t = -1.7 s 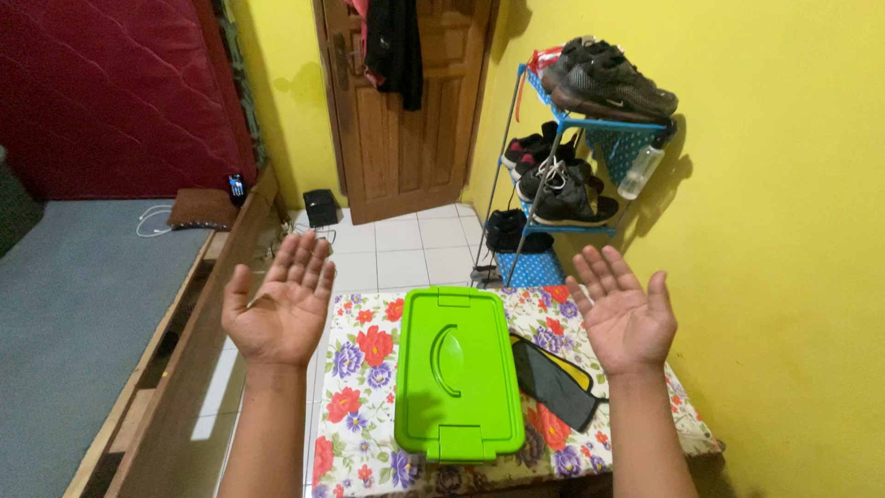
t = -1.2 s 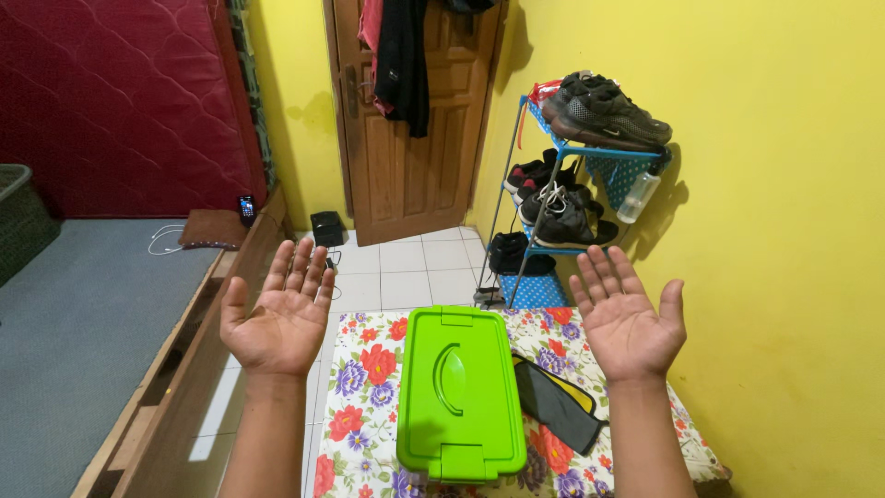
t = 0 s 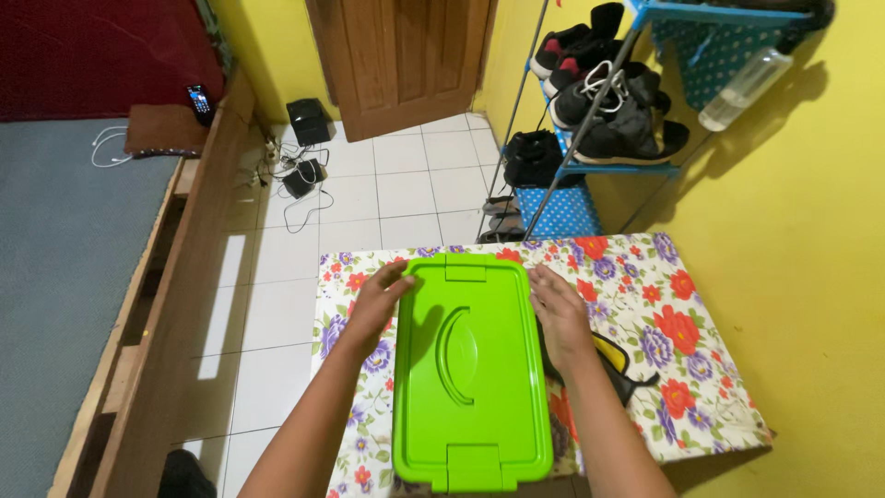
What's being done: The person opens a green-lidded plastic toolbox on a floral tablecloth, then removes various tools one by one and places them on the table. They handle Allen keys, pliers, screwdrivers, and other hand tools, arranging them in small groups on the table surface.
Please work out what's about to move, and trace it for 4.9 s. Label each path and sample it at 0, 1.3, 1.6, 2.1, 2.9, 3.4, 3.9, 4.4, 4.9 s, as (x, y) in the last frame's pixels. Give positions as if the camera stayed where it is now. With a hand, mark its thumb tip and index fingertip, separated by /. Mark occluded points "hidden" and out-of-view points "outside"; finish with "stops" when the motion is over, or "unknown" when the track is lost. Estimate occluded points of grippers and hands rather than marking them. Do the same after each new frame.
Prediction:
left hand: (412, 280)/(405, 265) (464, 274)/(441, 267) (462, 270)/(445, 260) (461, 269)/(446, 263) (455, 271)/(433, 266) (458, 271)/(444, 257) (450, 262)/(446, 265) (425, 331)/(399, 297) (437, 470)/(430, 410)
right hand: (543, 282)/(536, 266) (476, 268)/(486, 263) (473, 263)/(485, 257) (472, 267)/(489, 264) (466, 264)/(480, 262) (462, 267)/(472, 258) (472, 264)/(467, 265) (496, 331)/(502, 303) outside/(457, 439)

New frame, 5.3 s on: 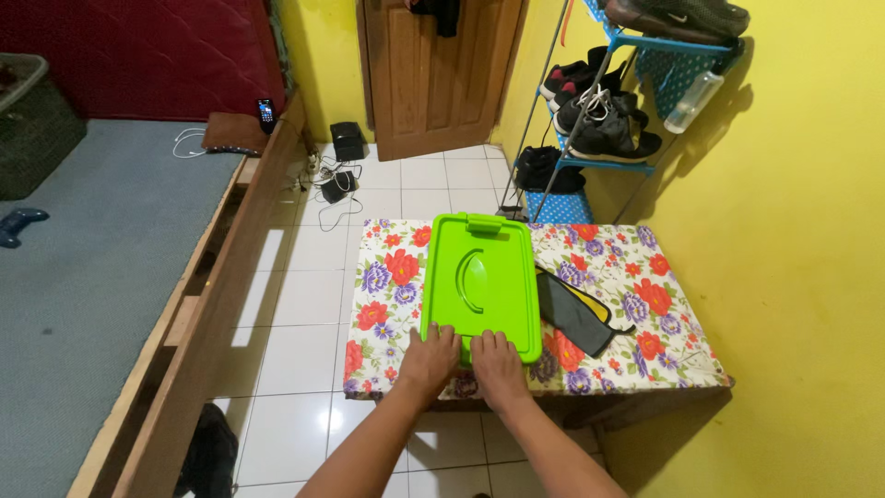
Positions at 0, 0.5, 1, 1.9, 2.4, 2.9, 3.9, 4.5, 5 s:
left hand: (449, 360)/(451, 335) (445, 348)/(444, 340) (446, 359)/(451, 345) (457, 369)/(458, 343) (471, 372)/(471, 348) (461, 359)/(464, 349) (471, 340)/(457, 338) (426, 312)/(416, 317) (426, 310)/(416, 315)
right hand: (485, 364)/(478, 348) (483, 363)/(477, 349) (485, 364)/(474, 342) (488, 373)/(481, 350) (497, 383)/(494, 344) (503, 373)/(490, 355) (512, 344)/(514, 342) (528, 324)/(533, 324) (530, 325)/(537, 324)

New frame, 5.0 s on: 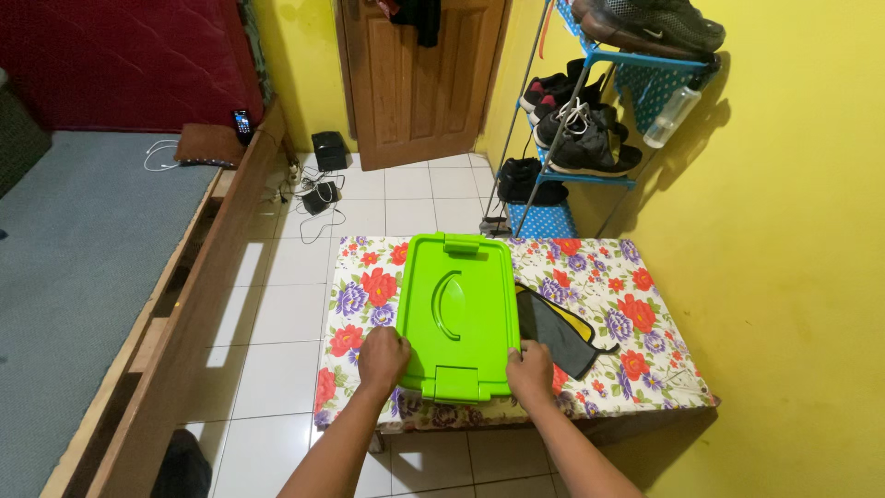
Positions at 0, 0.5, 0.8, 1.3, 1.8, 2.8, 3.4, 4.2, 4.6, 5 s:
green plastic toolbox lid: (458, 313) (461, 315) (460, 312) (464, 313) (454, 334) (459, 312) (464, 326) (575, 289) (633, 320) (636, 307)
left hand: (403, 337)/(393, 342) (407, 338)/(394, 338) (405, 338)/(391, 338) (411, 321)/(400, 316) (414, 275)/(404, 278) (406, 278)/(410, 285) (394, 324)/(399, 331) (490, 297)/(502, 306) (571, 271)/(585, 282) (589, 297)/(592, 283)
right hand: (512, 349)/(519, 347) (512, 351)/(520, 350) (512, 352)/(522, 348) (515, 332)/(524, 327) (502, 282)/(510, 284) (514, 292)/(508, 303) (526, 342)/(524, 338) (652, 350)/(674, 334) (750, 320)/(710, 309) (703, 308)/(692, 294)

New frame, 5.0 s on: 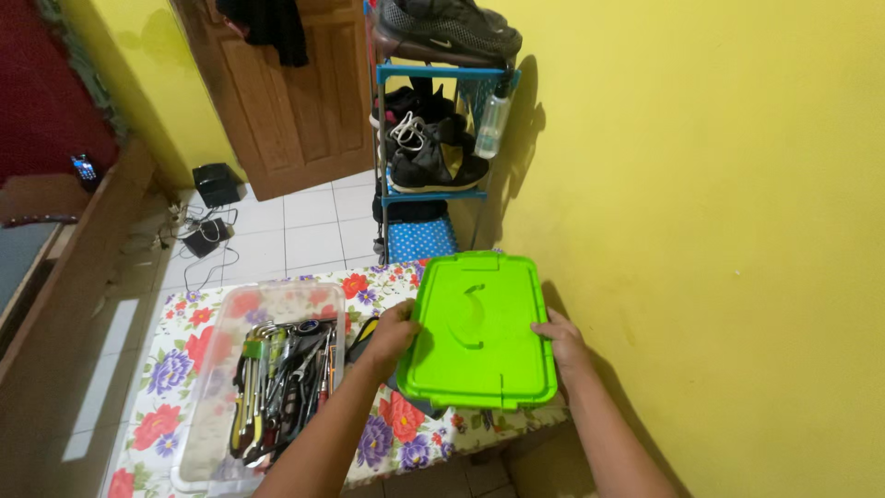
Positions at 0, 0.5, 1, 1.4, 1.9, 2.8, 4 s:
green plastic toolbox lid: (478, 329) (493, 314) (489, 330) (488, 343) (495, 334) stops
left hand: (421, 328)/(431, 310) (501, 294)/(506, 313) (462, 328)/(468, 325) (457, 345)/(455, 344) (389, 331)/(385, 320) (184, 362)/(190, 349) (190, 361)/(195, 354)
right hand: (534, 324)/(531, 307) (504, 290)/(493, 291) (540, 337)/(539, 330) (541, 368)/(545, 356) (493, 345)/(496, 337) (354, 375)/(363, 363) (325, 337)/(335, 314)

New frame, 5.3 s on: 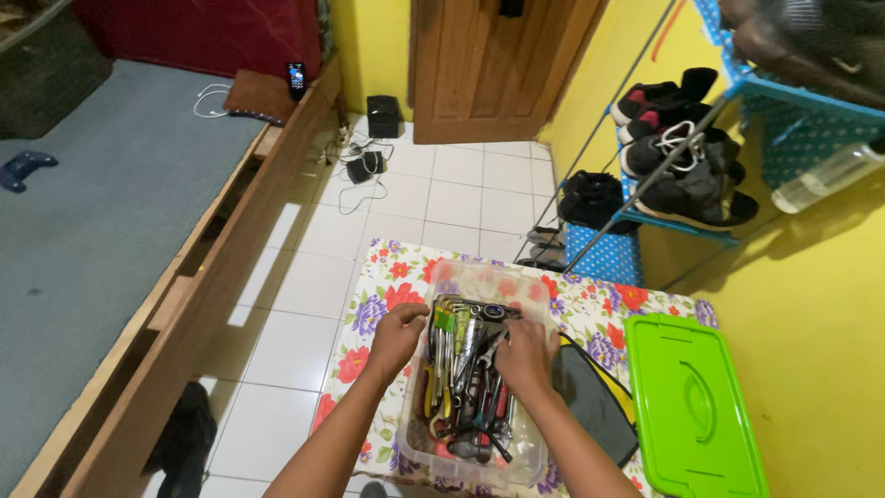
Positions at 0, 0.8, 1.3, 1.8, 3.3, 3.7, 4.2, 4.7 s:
Allen keys in green and yellow holders: (445, 340) (445, 340) (447, 335) (445, 332) (501, 335) (530, 339) (605, 374) (592, 376)
left hand: (422, 320)/(427, 311) (405, 309)/(407, 301) (409, 306)/(411, 300) (398, 313)/(400, 307) (501, 353)/(505, 336) (541, 351)/(545, 352) (614, 364)/(624, 377) (603, 375)/(604, 375)
right hand: (503, 342)/(507, 322) (466, 337)/(464, 308) (438, 335)/(465, 325) (427, 326)/(459, 327) (507, 336)/(503, 343) (528, 369)/(530, 352) (644, 382)/(637, 378) (617, 368)/(608, 366)

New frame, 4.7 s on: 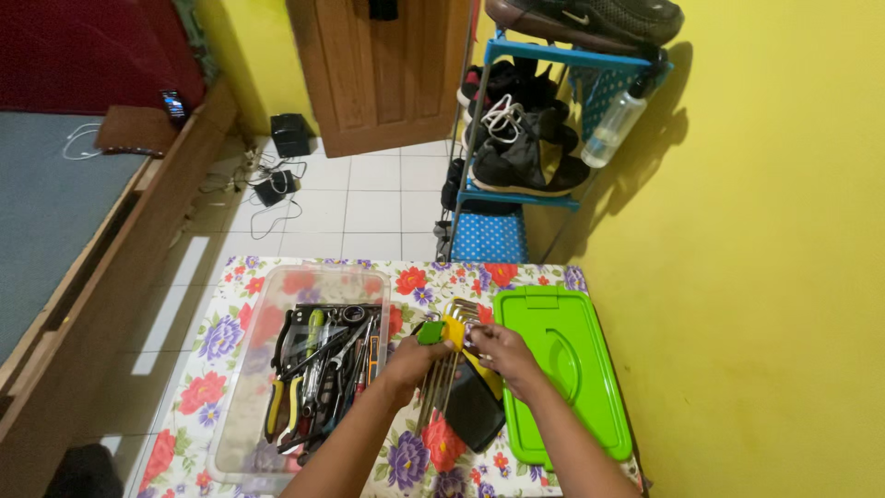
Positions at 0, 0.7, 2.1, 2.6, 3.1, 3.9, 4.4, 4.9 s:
clear plastic toolbox with tools: (307, 371) (307, 371) (314, 369) (263, 364) (230, 367) stops
gray and yellow cloth: (473, 401) (461, 384) (368, 336) (312, 327) (289, 353) (288, 378) stops
Allen keys in green and yellow holders: (444, 349) (416, 341) (263, 348) (218, 340) (181, 340) (327, 335) (403, 340) (390, 339)
left hand: (448, 346)/(455, 346) (423, 333)/(430, 336) (262, 340)/(274, 343) (214, 332)/(230, 334) (178, 331)/(194, 333) (331, 327)/(342, 325) (408, 340)/(418, 341) (402, 339)/(408, 344)
right hand: (479, 338)/(475, 337) (471, 380)/(480, 366) (393, 327)/(405, 334) (347, 325)/(359, 328) (340, 312)/(347, 330) (382, 334)/(384, 321) (441, 315)/(439, 313) (420, 301)/(430, 305)

